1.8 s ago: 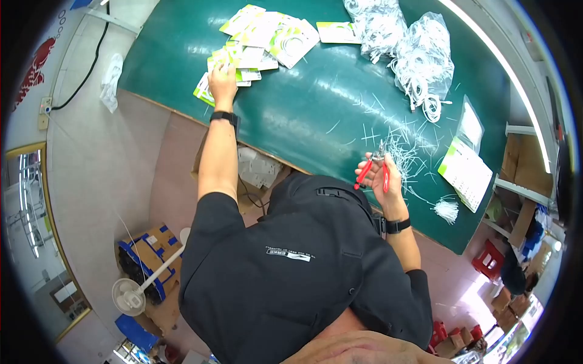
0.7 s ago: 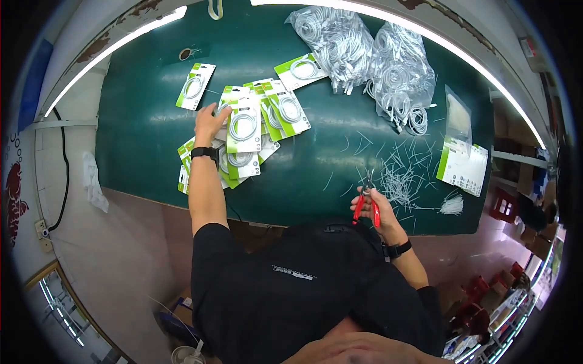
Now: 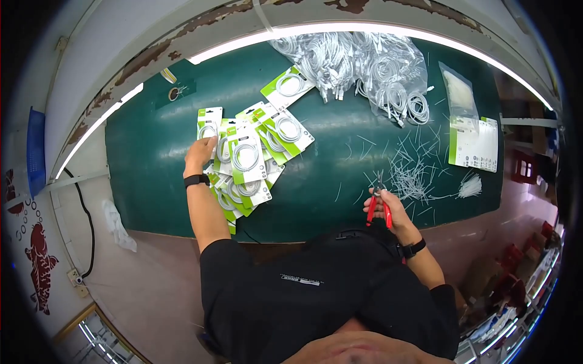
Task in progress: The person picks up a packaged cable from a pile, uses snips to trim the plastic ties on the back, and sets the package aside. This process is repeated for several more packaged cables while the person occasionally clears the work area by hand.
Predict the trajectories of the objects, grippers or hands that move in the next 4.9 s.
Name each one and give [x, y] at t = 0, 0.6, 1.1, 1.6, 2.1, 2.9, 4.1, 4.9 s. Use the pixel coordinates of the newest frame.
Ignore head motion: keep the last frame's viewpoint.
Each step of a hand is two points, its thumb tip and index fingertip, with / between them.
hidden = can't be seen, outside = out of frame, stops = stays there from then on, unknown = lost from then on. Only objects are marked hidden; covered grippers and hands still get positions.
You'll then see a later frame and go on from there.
red-handled snips: [379, 202] [387, 204] [383, 236] [397, 256] [401, 250] [397, 245] [398, 235] [397, 233]
white cable on green-white card: [288, 86] [283, 89] [331, 205] [370, 222] [371, 216] [366, 220] [375, 223] [380, 222]
left hand: [214, 132]/[209, 129] [273, 89]/[268, 77] [332, 199]/[331, 185] [370, 219]/[374, 209] [373, 213]/[371, 204] [363, 212]/[368, 205] [377, 216]/[381, 206] [384, 214]/[388, 197]
right hand: [384, 190]/[370, 192] [392, 193]/[380, 192] [382, 237]/[373, 223] [394, 264]/[388, 245] [400, 259]/[391, 246] [395, 254]/[390, 238] [396, 243]/[391, 227] [393, 238]/[389, 221]

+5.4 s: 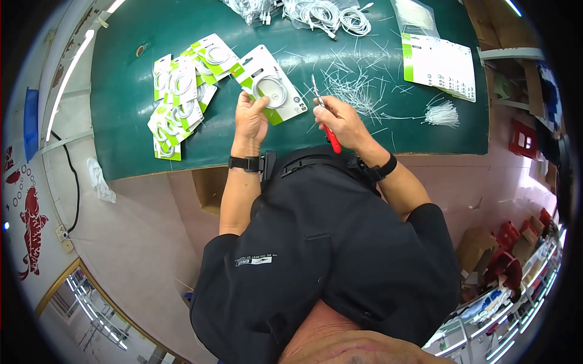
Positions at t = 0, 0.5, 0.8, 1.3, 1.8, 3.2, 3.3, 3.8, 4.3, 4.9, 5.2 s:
red-handled snips: [324, 116] [309, 130] [307, 130] [308, 126] [311, 125] [310, 125] [308, 125] [310, 123] [335, 121] [321, 116] [326, 115]
white cable on green-white card: [270, 86] [266, 82] [265, 79] [266, 77] [265, 78] [260, 78] [261, 79] [263, 80] [207, 115] hidden hidden
left hand: [268, 99]/[257, 82] [268, 92]/[259, 75] [263, 87]/[262, 74] [271, 90]/[268, 77] [273, 91]/[268, 77] [270, 90]/[263, 76] [269, 89]/[263, 75] [272, 91]/[266, 77] [216, 122]/[207, 113] [189, 147]/[178, 152] [181, 90]/[169, 95]
right hand: [318, 110]/[315, 106] [301, 126]/[296, 124] [299, 126]/[300, 134] [307, 114]/[292, 124] [314, 109]/[295, 126] [311, 114]/[296, 128] [309, 113]/[293, 127] [310, 110]/[294, 125] [334, 102]/[318, 120] [324, 96]/[306, 114] [331, 95]/[313, 109]

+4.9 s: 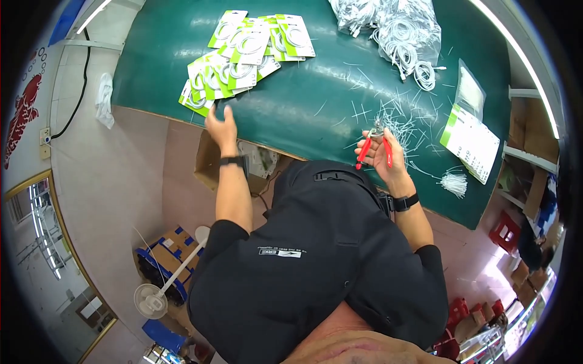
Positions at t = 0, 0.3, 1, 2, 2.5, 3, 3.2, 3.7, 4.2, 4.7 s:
red-handled snips: [376, 143] [381, 144] [356, 140] [359, 153] stops
white cable on green-white card: [250, 42] [250, 40] [313, 82] [331, 106] stops
left hand: [228, 108]/[212, 108] [247, 50]/[231, 48] [308, 93]/[309, 79] [341, 105]/[341, 96] [342, 105]/[340, 95] [340, 106]/[338, 95] [340, 106]/[337, 95] [339, 105]/[337, 95] [338, 104]/[335, 95] [336, 100]/[337, 96]
right hand: [388, 128]/[364, 134] [394, 130]/[371, 133] [357, 131]/[345, 127] [355, 158]/[355, 146] [356, 157]/[355, 145] [356, 159]/[354, 145] [356, 158]/[354, 148] stops

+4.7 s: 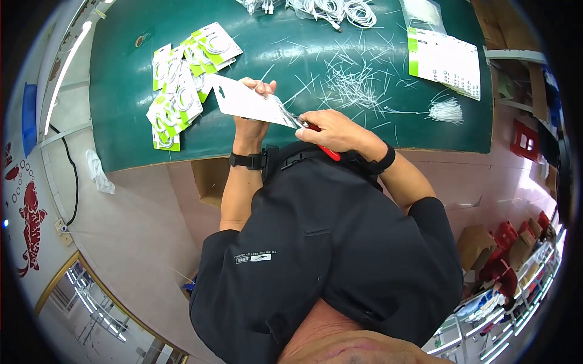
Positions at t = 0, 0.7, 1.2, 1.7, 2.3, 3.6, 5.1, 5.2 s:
red-handled snips: [307, 127] [308, 127] [303, 119] [303, 118] [307, 121] [313, 120] [310, 116] [310, 115]
white cable on green-white card: [252, 101] [257, 101] [261, 101] [268, 105] [278, 99] [266, 71] hidden hidden
left hand: [253, 90]/[253, 86] [259, 92]/[259, 84] [266, 91]/[268, 83] [270, 94]/[278, 81] [283, 95]/[283, 79] [276, 89]/[261, 71] unknown
right hand: [300, 134]/[305, 127] [301, 134]/[305, 127] [293, 125]/[295, 112] [293, 124]/[297, 114] [297, 120]/[303, 119] [305, 112]/[298, 115] [312, 102]/[296, 118] [312, 102]/[296, 117]

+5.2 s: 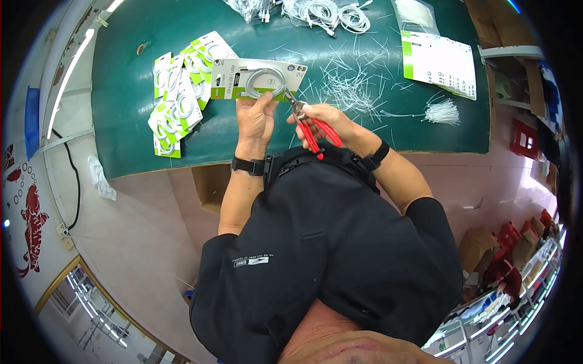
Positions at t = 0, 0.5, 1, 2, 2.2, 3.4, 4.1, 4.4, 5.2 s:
red-handled snips: [305, 120] [307, 119] [305, 118] [324, 114] [317, 118] [351, 125] [356, 118] [356, 110] [358, 117]
white cable on green-white card: hidden [260, 81] [261, 81] [203, 192] [212, 201] hidden hidden hidden hidden
right hand: [306, 107]/[291, 123] [307, 105]/[293, 123] [306, 104]/[292, 122] [324, 96]/[311, 115] [313, 99]/[302, 120] [358, 108]/[340, 118] [364, 103]/[347, 110] [365, 96]/[349, 102] [366, 101]/[350, 106]

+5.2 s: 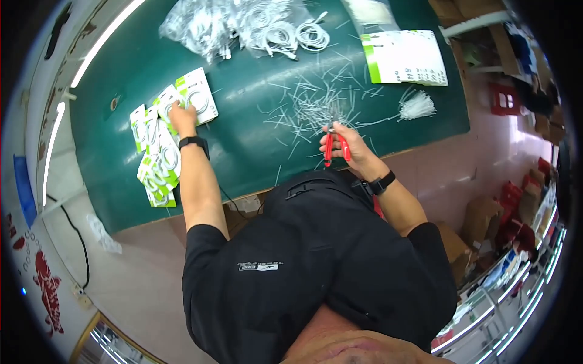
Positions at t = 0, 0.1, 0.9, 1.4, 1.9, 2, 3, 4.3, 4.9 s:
red-handled snips: [334, 140] [336, 141] [376, 139] [381, 127] [377, 128] [377, 129] [376, 131] [372, 141] [366, 146]
pile of plastic tie clippings: [315, 106] [315, 106] [315, 106] [315, 106] [315, 106] [315, 106] [315, 106] [337, 113] [341, 105]
left hand: [195, 105]/[182, 101] [193, 103]/[178, 100] [359, 42]/[352, 30] [340, 9]/outside [357, 63]/[358, 48] [356, 50]/[356, 35] [366, 71]/[372, 56] [348, 97]/[345, 75] [329, 115]/[319, 92]
right hand: [339, 123]/[325, 130] [339, 125]/[325, 132] [382, 129]/[368, 128] [385, 118]/[372, 115] [378, 119]/[367, 117] [379, 120]/[367, 118] [377, 123]/[366, 121] [374, 134]/[362, 130] [368, 137]/[356, 134]

